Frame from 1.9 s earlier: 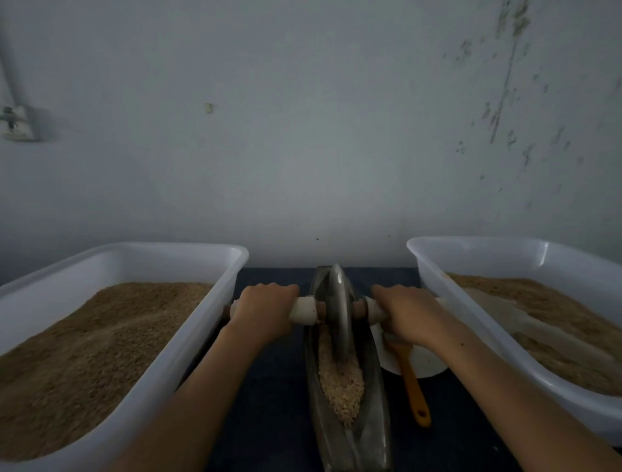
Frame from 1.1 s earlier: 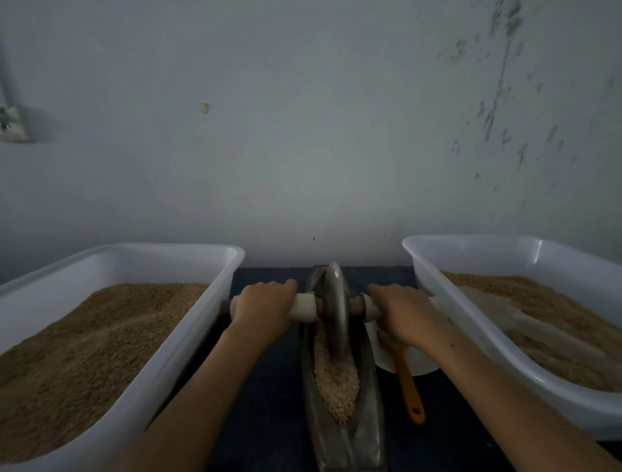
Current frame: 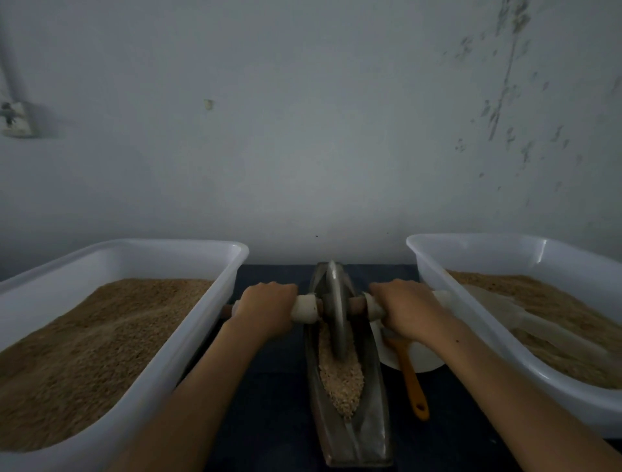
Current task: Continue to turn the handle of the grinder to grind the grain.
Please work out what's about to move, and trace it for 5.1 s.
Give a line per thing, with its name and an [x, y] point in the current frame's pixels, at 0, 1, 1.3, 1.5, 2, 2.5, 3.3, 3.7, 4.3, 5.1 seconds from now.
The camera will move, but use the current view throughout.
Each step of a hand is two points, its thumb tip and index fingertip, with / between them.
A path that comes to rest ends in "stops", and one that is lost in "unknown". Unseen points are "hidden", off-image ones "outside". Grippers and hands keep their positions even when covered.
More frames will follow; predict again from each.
metal grinding wheel with wooden axle handles: [336, 308] [338, 314] [341, 326] [338, 310] [339, 323] [335, 303] [337, 306] [338, 315] [336, 304] [336, 303]
left hand: [290, 315]/[290, 295] [289, 328]/[290, 304] [286, 343]/[289, 324] [291, 317]/[292, 300] [290, 339]/[290, 314] [293, 306]/[293, 291] [295, 308]/[295, 294] [293, 327]/[292, 308] [298, 305]/[296, 292] [296, 306]/[297, 292]
right hand: [382, 313]/[374, 300] [389, 325]/[377, 311] [395, 342]/[387, 332] [384, 317]/[375, 306] [392, 338]/[384, 328] [379, 305]/[370, 291] [380, 311]/[371, 299] [386, 322]/[374, 309] [381, 308]/[371, 292] [379, 308]/[370, 295]

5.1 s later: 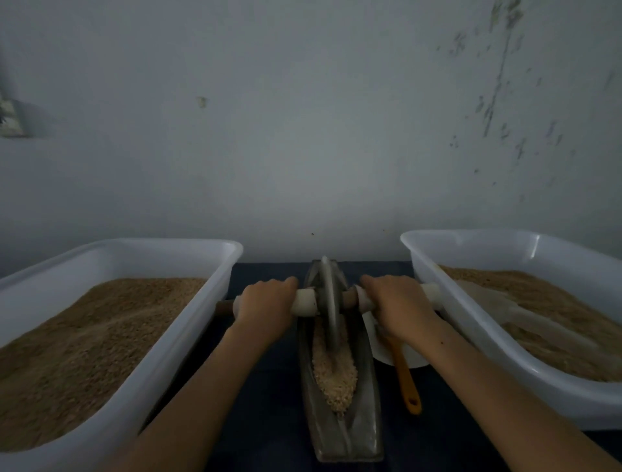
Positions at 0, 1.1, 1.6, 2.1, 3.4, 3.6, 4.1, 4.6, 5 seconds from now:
metal grinding wheel with wooden axle handles: [329, 301] [330, 304] [331, 312] [330, 309] [331, 317] [332, 305] [332, 319] [329, 301] [332, 315]
left hand: [290, 303]/[290, 289] [292, 308]/[290, 294] [288, 328]/[289, 309] [290, 317]/[291, 299] [287, 337]/[286, 320] [291, 311]/[290, 297] [287, 339]/[286, 320] [291, 306]/[288, 293] [285, 333]/[286, 313]
right hand: [372, 305]/[363, 291] [373, 304]/[365, 293] [377, 316]/[368, 305] [376, 316]/[368, 307] [379, 325]/[372, 317] [375, 311]/[366, 303] [382, 337]/[377, 325] [371, 305]/[365, 295] [384, 330]/[377, 319]

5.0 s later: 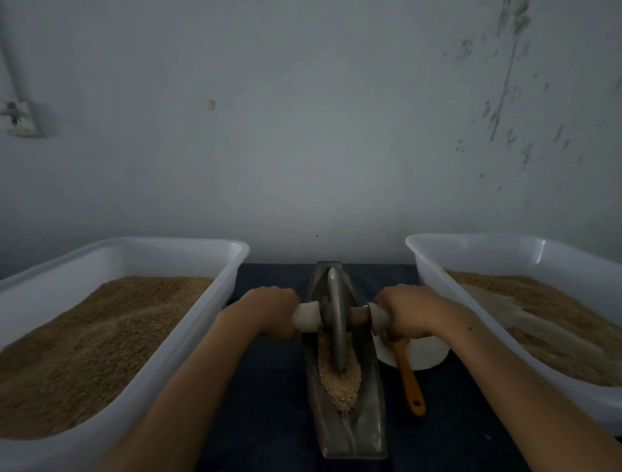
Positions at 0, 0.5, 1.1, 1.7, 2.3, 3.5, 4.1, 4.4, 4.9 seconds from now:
left hand: [290, 333]/[291, 313] [296, 307]/[295, 292] [290, 342]/[295, 319] [297, 316]/[297, 299] [301, 314]/[299, 298] [299, 314]/[298, 297] [297, 317]/[296, 299] [298, 309]/[297, 293] [298, 332]/[296, 311]
right hand: [388, 332]/[382, 320] [381, 313]/[375, 306] [388, 337]/[382, 324] [379, 318]/[368, 303] [373, 305]/[367, 296] [380, 316]/[372, 309] [380, 316]/[373, 309] [377, 316]/[370, 309] [383, 333]/[373, 323]

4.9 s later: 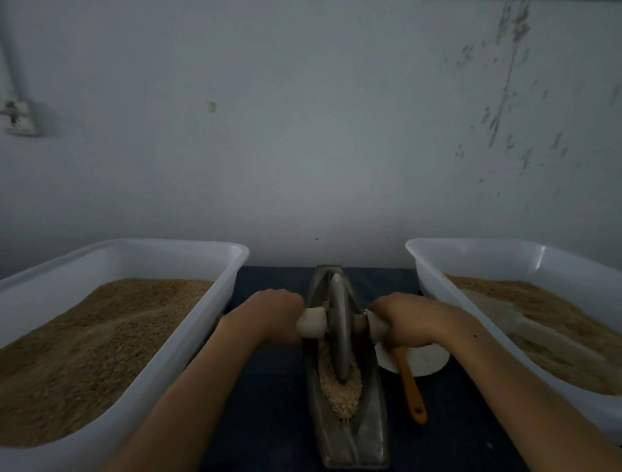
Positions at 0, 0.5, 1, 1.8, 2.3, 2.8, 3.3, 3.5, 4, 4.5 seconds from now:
metal grinding wheel with wooden axle handles: [339, 323] [339, 318] [338, 312] [340, 323] [337, 316] [337, 311] [340, 321] [339, 323] [334, 307] [335, 327]
left hand: [297, 336]/[295, 315] [295, 328]/[294, 306] [286, 320]/[284, 294] [285, 337]/[284, 314] [286, 327]/[285, 304] [288, 317]/[288, 297] [291, 328]/[290, 306] [289, 336]/[288, 312] [290, 312]/[288, 295] [285, 350]/[289, 325]
right hand: [384, 339]/[373, 328] [383, 335]/[374, 322] [385, 325]/[378, 317] [387, 341]/[383, 330] [382, 326]/[374, 314] [382, 324]/[375, 313] [387, 340]/[380, 332] [389, 348]/[382, 338] [377, 311]/[367, 298] [388, 341]/[381, 331]

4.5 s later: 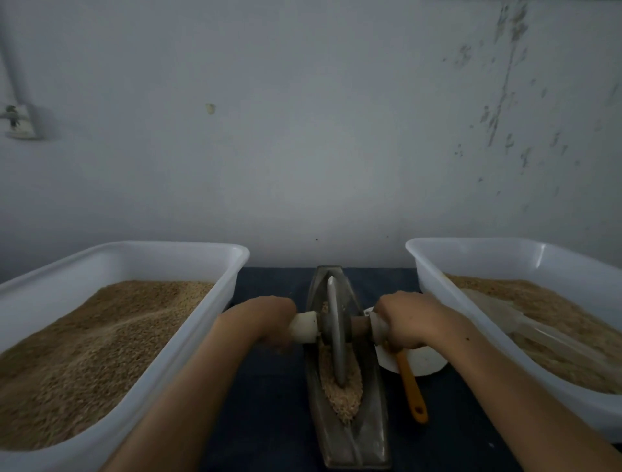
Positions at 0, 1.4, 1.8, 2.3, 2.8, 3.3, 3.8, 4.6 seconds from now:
metal grinding wheel with wooden axle handles: [336, 327] [341, 309] [335, 326] [334, 311] [336, 324] [335, 316] [335, 318] [336, 322]
left hand: [286, 350]/[290, 326] [297, 310]/[298, 289] [290, 346]/[291, 334] [294, 320]/[294, 299] [294, 343]/[296, 325] [294, 325]/[295, 302] [297, 330]/[296, 309] [294, 339]/[296, 317]
right hand: [389, 341]/[382, 330] [384, 327]/[378, 318] [385, 337]/[380, 328] [381, 318]/[372, 306] [386, 338]/[379, 327] [382, 321]/[376, 313] [385, 323]/[379, 316] [386, 330]/[379, 321]

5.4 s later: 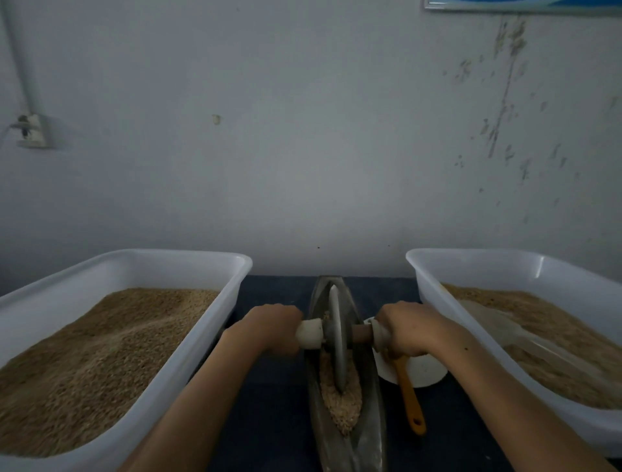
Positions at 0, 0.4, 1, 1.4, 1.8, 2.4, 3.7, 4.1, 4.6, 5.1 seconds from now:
metal grinding wheel with wooden axle handles: [337, 334] [339, 320] [337, 322] [336, 327] [337, 335] [338, 334] [337, 322] [336, 328] [338, 322] [339, 335]
left hand: [296, 351]/[298, 329] [301, 322]/[299, 302] [299, 329]/[298, 312] [297, 336]/[297, 316] [294, 348]/[297, 329] [295, 350]/[298, 324] [299, 333]/[296, 313] [295, 340]/[296, 317] [299, 331]/[297, 312] [292, 352]/[296, 331]
right hand: [387, 347]/[382, 339] [378, 326]/[373, 321] [382, 331]/[376, 323] [385, 338]/[378, 329] [387, 353]/[383, 342] [388, 349]/[383, 338] [381, 330]/[374, 318] [386, 340]/[382, 333] [382, 329]/[377, 324] [390, 356]/[385, 345]

